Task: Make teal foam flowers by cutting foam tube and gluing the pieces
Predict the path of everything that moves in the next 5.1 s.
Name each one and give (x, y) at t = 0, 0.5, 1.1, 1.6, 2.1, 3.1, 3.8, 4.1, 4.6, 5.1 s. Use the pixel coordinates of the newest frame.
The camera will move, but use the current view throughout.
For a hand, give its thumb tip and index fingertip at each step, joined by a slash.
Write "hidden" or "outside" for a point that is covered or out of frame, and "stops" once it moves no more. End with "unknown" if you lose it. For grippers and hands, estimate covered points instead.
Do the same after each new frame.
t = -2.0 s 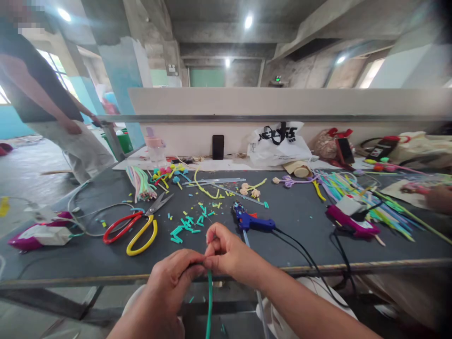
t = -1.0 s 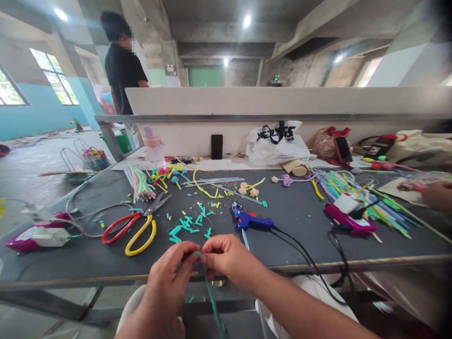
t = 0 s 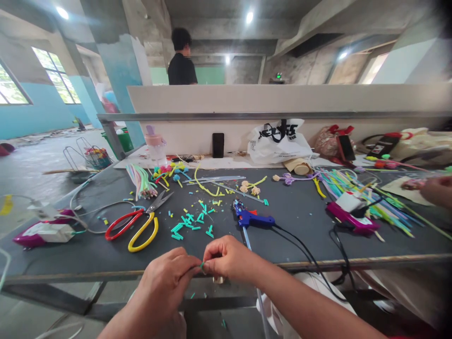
long teal foam tube: (202, 266) (200, 264) (197, 261) (198, 259) (194, 264) (192, 255) (179, 274) (178, 274) (176, 274) (197, 249)
left hand: (196, 267)/(203, 269) (194, 263)/(201, 267) (193, 253)/(195, 263) (194, 271)/(191, 289) (191, 258)/(192, 267) (194, 255)/(192, 257) (187, 235)/(185, 243) (187, 233)/(185, 236) (180, 238)/(178, 238) (178, 245)/(176, 249)
right hand: (206, 270)/(206, 273) (203, 265)/(204, 271) (199, 266)/(203, 272) (203, 263)/(207, 271) (195, 269)/(202, 276) (195, 258)/(201, 268) (177, 293)/(187, 267) (176, 286)/(184, 283) (177, 303)/(170, 303) (196, 248)/(193, 264)

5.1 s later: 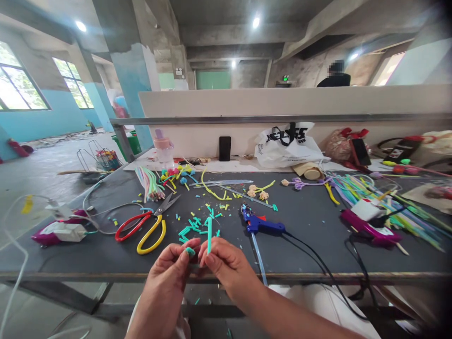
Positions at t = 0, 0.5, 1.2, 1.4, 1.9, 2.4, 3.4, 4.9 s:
long teal foam tube: (206, 256) (204, 258) (203, 272) (202, 275) (199, 273) (193, 269) (227, 261) (192, 254)
left hand: (188, 250)/(185, 255) (189, 251)/(186, 253) (187, 263)/(187, 266) (188, 271)/(189, 274) (185, 276)/(189, 282) (182, 274)/(187, 281) (200, 260)/(211, 270) (173, 229)/(167, 227)
right hand: (206, 255)/(203, 271) (210, 250)/(203, 260) (219, 280)/(221, 293) (220, 281)/(220, 289) (214, 273)/(222, 288) (203, 275)/(209, 285) (216, 265)/(217, 259) (214, 280)/(213, 274)

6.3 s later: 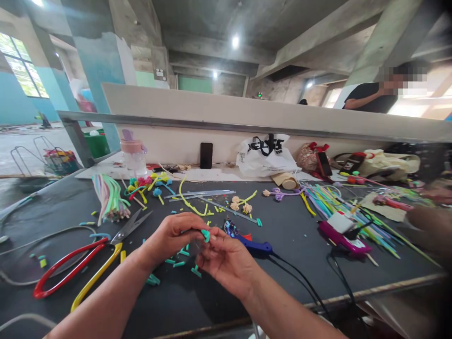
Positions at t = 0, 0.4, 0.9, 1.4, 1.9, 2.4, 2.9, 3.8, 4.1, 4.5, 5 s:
long teal foam tube: (205, 235) (204, 238) (207, 235) (204, 245) (203, 247) (203, 242) (205, 247) (208, 240) (195, 253) (196, 259) (216, 246)
left hand: (203, 236)/(209, 233) (205, 242)/(214, 234) (201, 237)/(216, 232) (202, 234)/(206, 239) (203, 233)/(203, 240) (200, 232)/(204, 236) (199, 230)/(202, 234) (200, 234)/(212, 230) (210, 235)/(211, 243) (220, 243)/(218, 247) (218, 254)/(214, 250)
right hand: (209, 239)/(214, 238) (210, 241)/(213, 240) (209, 238)/(212, 239) (209, 253)/(208, 247) (208, 249)/(197, 249) (208, 236)/(207, 256) (215, 233)/(205, 255) (209, 239)/(213, 255) (224, 224)/(218, 237) (219, 234)/(217, 235) (222, 239)/(221, 250)

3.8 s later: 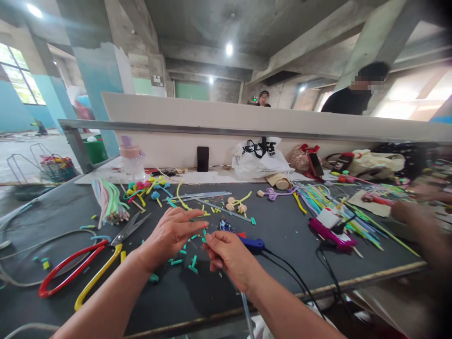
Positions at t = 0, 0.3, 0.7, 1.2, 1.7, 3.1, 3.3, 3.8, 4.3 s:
long teal foam tube: (203, 236) (191, 248) (192, 253) (210, 242) (212, 238) (184, 253) (184, 257) (181, 251) (178, 262)
left hand: (196, 231)/(208, 228) (205, 232)/(206, 239) (213, 238)/(212, 243) (212, 249)/(209, 246) (214, 243)/(212, 244) (205, 220)/(205, 234) (205, 223)/(205, 236) (204, 219)/(205, 229) (206, 219)/(203, 230)
right hand: (204, 234)/(208, 249) (217, 221)/(213, 233) (213, 230)/(211, 232) (216, 235)/(215, 245) (216, 230)/(222, 241) (204, 218)/(204, 221) stops

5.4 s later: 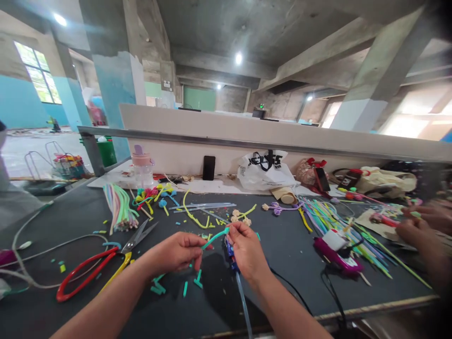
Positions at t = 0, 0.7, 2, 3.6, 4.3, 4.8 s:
long teal foam tube: (208, 244) (193, 259) (182, 248) (193, 254) (189, 255) (186, 255)
blue hot glue gun: (232, 256) (232, 256) (232, 256) (243, 242) stops
left hand: (205, 255)/(213, 252) (212, 238)/(211, 236) (206, 223)/(201, 230) (208, 226)/(205, 226) (208, 224)/(205, 227) (210, 228)/(206, 231)
right hand: (228, 226)/(228, 231) (215, 234)/(216, 237) (258, 262)/(245, 248) (232, 243)/(234, 247) (226, 247)/(232, 250) (228, 246)/(234, 250)

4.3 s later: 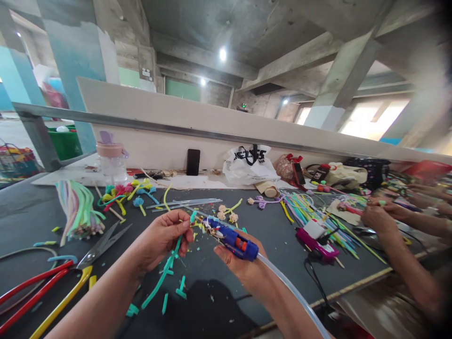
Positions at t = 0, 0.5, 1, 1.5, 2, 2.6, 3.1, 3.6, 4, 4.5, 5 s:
long teal foam tube: (169, 261) (165, 261) (162, 257) (146, 246) (155, 249) (156, 256) (162, 263) (159, 266) stops
blue hot glue gun: (233, 240) (235, 239) (234, 243) (223, 243) (222, 259) (216, 261) stops
short teal foam piece: hidden hidden (182, 252) (182, 252) (182, 252) (193, 238) (203, 225) (200, 230) (198, 235) stops
left hand: (192, 222)/(189, 226) (195, 226)/(191, 230) (190, 221)/(185, 223) (164, 205)/(165, 204) (171, 211)/(169, 211) (179, 219)/(175, 221) (191, 229)/(188, 231) (193, 231)/(190, 233) (193, 232)/(190, 234) (195, 233)/(192, 236) (195, 233)/(194, 235)
right hand: (214, 247)/(220, 248) (217, 245)/(223, 249) (218, 248)/(223, 242) (231, 248)/(225, 240) (240, 272)/(224, 248) (190, 252)/(186, 253) (208, 227)/(207, 228) (206, 228)/(207, 232) stops

